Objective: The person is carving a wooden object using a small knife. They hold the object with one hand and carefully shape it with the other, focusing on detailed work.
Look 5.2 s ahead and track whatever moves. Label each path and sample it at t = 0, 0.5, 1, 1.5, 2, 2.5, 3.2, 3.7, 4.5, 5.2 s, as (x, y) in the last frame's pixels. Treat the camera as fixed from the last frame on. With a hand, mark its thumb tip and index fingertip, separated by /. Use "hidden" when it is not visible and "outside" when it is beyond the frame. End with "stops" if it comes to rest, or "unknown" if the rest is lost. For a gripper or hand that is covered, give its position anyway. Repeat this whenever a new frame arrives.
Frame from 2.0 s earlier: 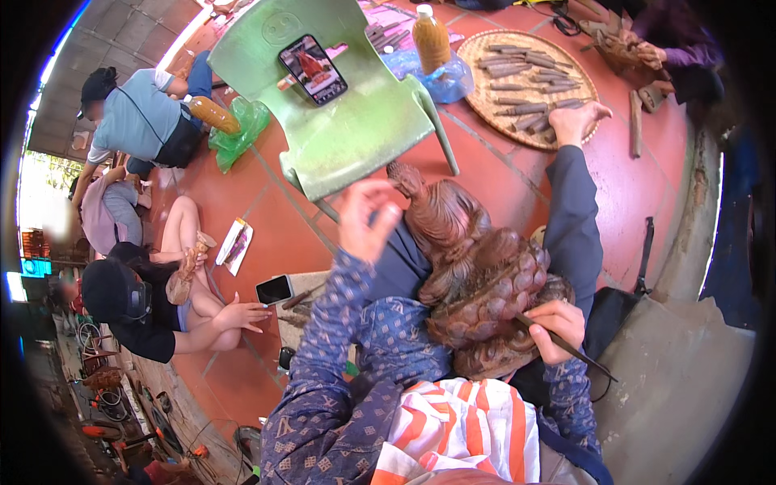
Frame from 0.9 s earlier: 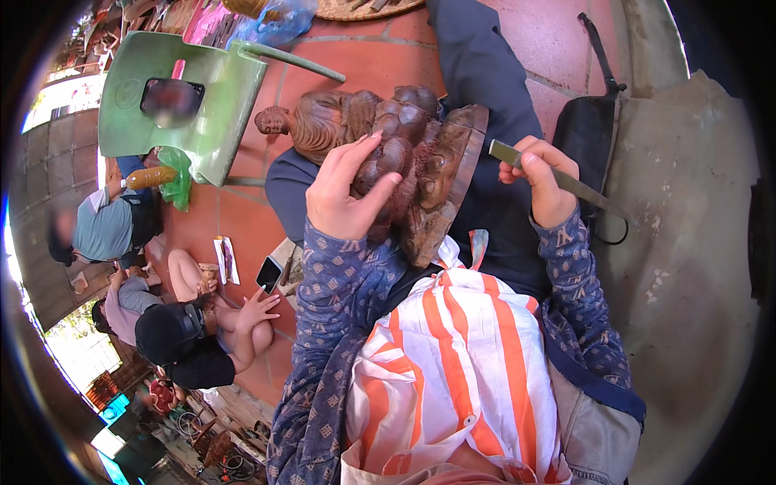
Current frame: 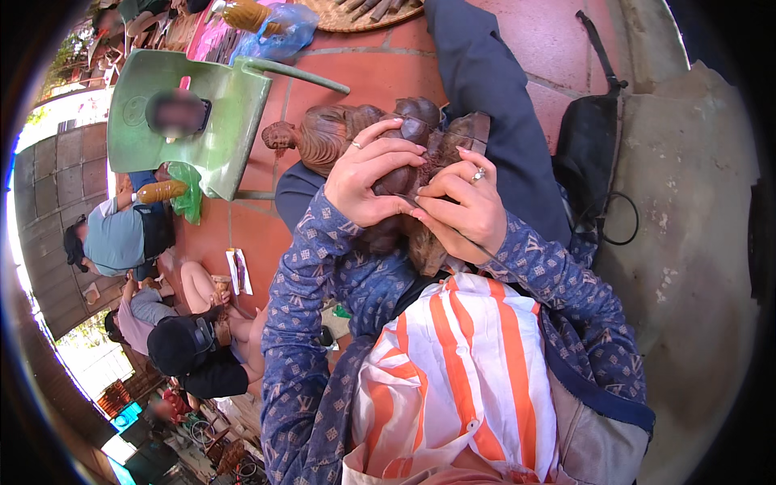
long thin metal carving knife: (458, 233) (467, 231) (474, 230) (495, 218) (500, 205) (494, 206) (515, 184) (504, 202) (561, 162) (480, 227)
left hand: (418, 215)/(418, 160) (424, 215)/(423, 157) (417, 215)/(421, 159) (428, 207)/(429, 157) (432, 197)/(427, 151) (423, 202)/(424, 154) (429, 187)/(424, 144) (419, 196)/(421, 154) (360, 148)/(373, 123) (415, 214)/(412, 146)
right hand: (422, 215)/(426, 211) (431, 219)/(436, 215) (423, 213)/(427, 206) (435, 208)/(435, 200) (439, 199)/(438, 190) (431, 208)/(429, 197) (443, 185)/(444, 173) (432, 202)/(432, 193) (505, 146)/(508, 143) (433, 215)/(433, 206)

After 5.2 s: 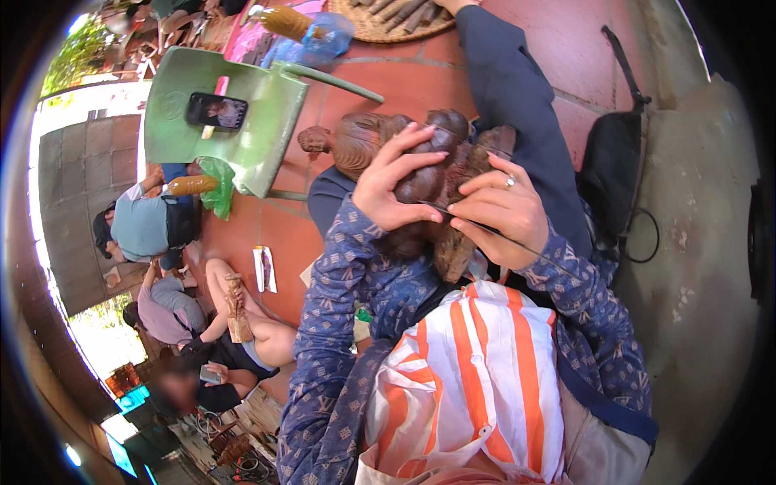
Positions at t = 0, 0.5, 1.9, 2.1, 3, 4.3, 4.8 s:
long thin metal carving knife: (503, 236) (520, 229) (498, 220) (503, 229) (505, 241) (526, 207) (535, 221)
left hand: (442, 221)/(442, 156) (452, 218)/(446, 161) (442, 219)/(439, 154) (440, 215)/(442, 152) (430, 207)/(440, 147) (452, 187)/(433, 150) (454, 207)/(444, 149)
right hand: (459, 223)/(459, 213) (472, 216)/(468, 207) (470, 219)/(467, 208) (464, 220)/(461, 213) (464, 226)/(460, 214) (489, 205)/(489, 194) (477, 209)/(473, 200)

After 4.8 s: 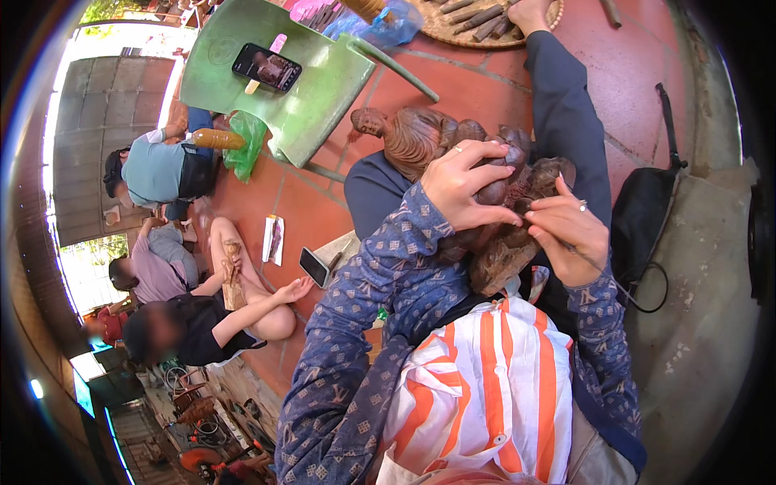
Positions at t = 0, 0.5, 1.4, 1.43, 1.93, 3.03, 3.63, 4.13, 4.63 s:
long thin metal carving knife: (580, 253) (575, 250) (553, 257) (556, 256) (555, 256) (584, 247) (588, 240) (578, 243) (587, 236)
right hand: (529, 230)/(529, 220) (534, 227)/(535, 215) (519, 235)/(520, 227) (521, 234)/(522, 225) (520, 235)/(520, 225) (537, 223)/(536, 210) (543, 220)/(541, 209) (532, 229)/(530, 215) (537, 225)/(534, 211)

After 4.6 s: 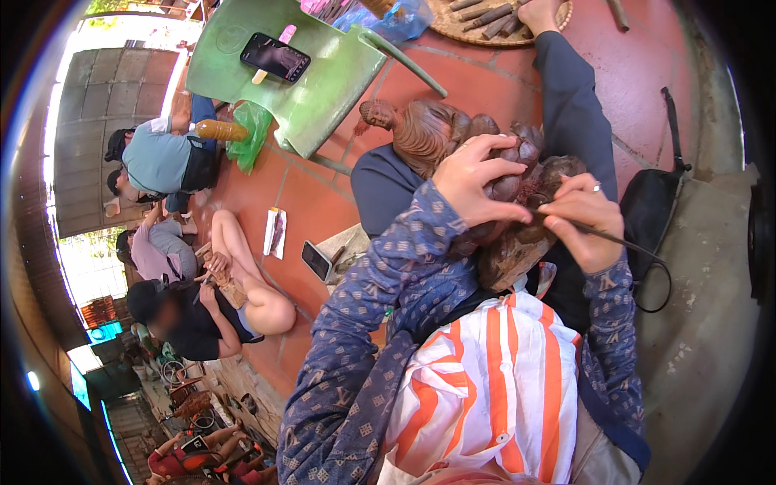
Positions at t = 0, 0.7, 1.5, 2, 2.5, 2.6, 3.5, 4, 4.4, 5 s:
long thin metal carving knife: (597, 233) (599, 226) (596, 225) (601, 221) (602, 226) (584, 233) (597, 217) (594, 218) (587, 221) (601, 213)
right hand: (547, 220)/(544, 207) (556, 213)/(554, 199) (552, 212)/(549, 198) (561, 205)/(558, 192) (553, 213)/(551, 199) (541, 219)/(539, 205) (556, 211)/(553, 199) (550, 211)/(547, 198) (541, 215)/(539, 200) (557, 203)/(555, 190)

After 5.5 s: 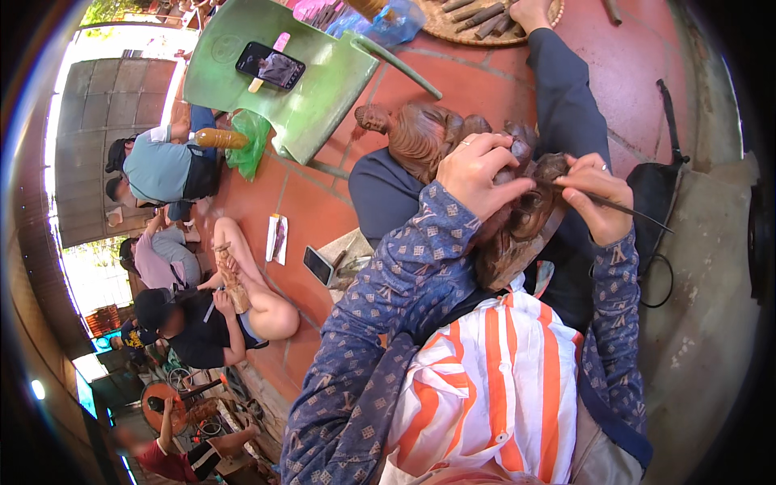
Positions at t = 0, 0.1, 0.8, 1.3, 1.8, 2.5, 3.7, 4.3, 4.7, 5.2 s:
dark wooden Buddha statue: (489, 188) (484, 188) (485, 189) (486, 190) (486, 190) (483, 189) (478, 182) (478, 182) (482, 183) (460, 185)
long thin metal carving knife: (606, 202) (592, 211) (596, 207) (602, 202) (599, 205) (585, 213) (629, 199) (616, 211) (575, 231) (575, 212)
left hand: (517, 193)/(514, 160) (512, 201)/(513, 164) (513, 201)/(516, 158) (515, 197)/(513, 159) (515, 200)/(514, 161) (508, 207)/(510, 162) (462, 131)/(474, 125) (486, 192)/(477, 138) (495, 218)/(505, 153) (520, 212)/(517, 172)
right hand: (558, 197)/(555, 183) (547, 207)/(543, 194) (549, 203)/(546, 189) (553, 201)/(551, 187) (550, 205)/(547, 191) (537, 210)/(534, 199) (600, 186)/(595, 175) (580, 198)/(579, 186) (527, 223)/(527, 210) (543, 203)/(538, 195)

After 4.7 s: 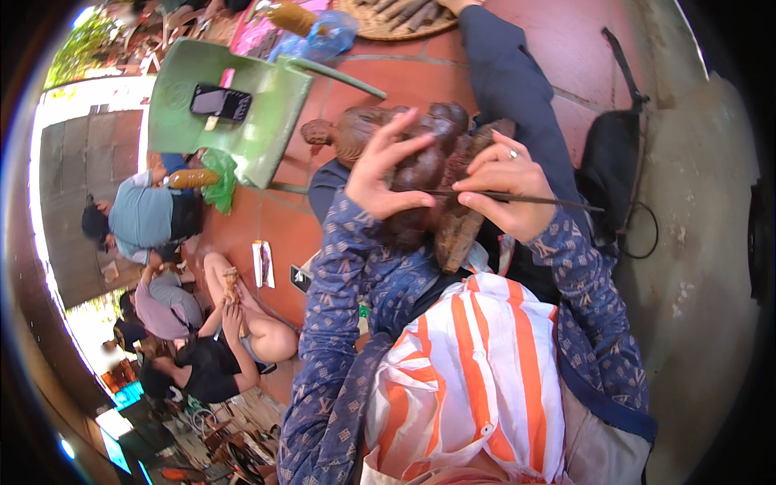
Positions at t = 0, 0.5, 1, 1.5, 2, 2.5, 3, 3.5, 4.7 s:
long thin metal carving knife: (519, 198) (518, 178) (544, 166) (534, 174) (534, 177) (526, 180) (539, 168) stops
left hand: (435, 202)/(431, 136) (464, 191)/(454, 152) (475, 184)/(458, 145) (469, 187)/(455, 147) (464, 194)/(454, 143) (462, 193)/(448, 143) (467, 180)/(447, 139) (461, 189)/(449, 138) (457, 182)/(446, 141)
right hand: (466, 199)/(464, 187) (483, 177)/(477, 170) (496, 166)/(488, 159) (485, 173)/(478, 164) (484, 178)/(478, 169) (479, 182)/(473, 171) (493, 167)/(485, 157) (483, 179)/(477, 167) (485, 176)/(478, 165)

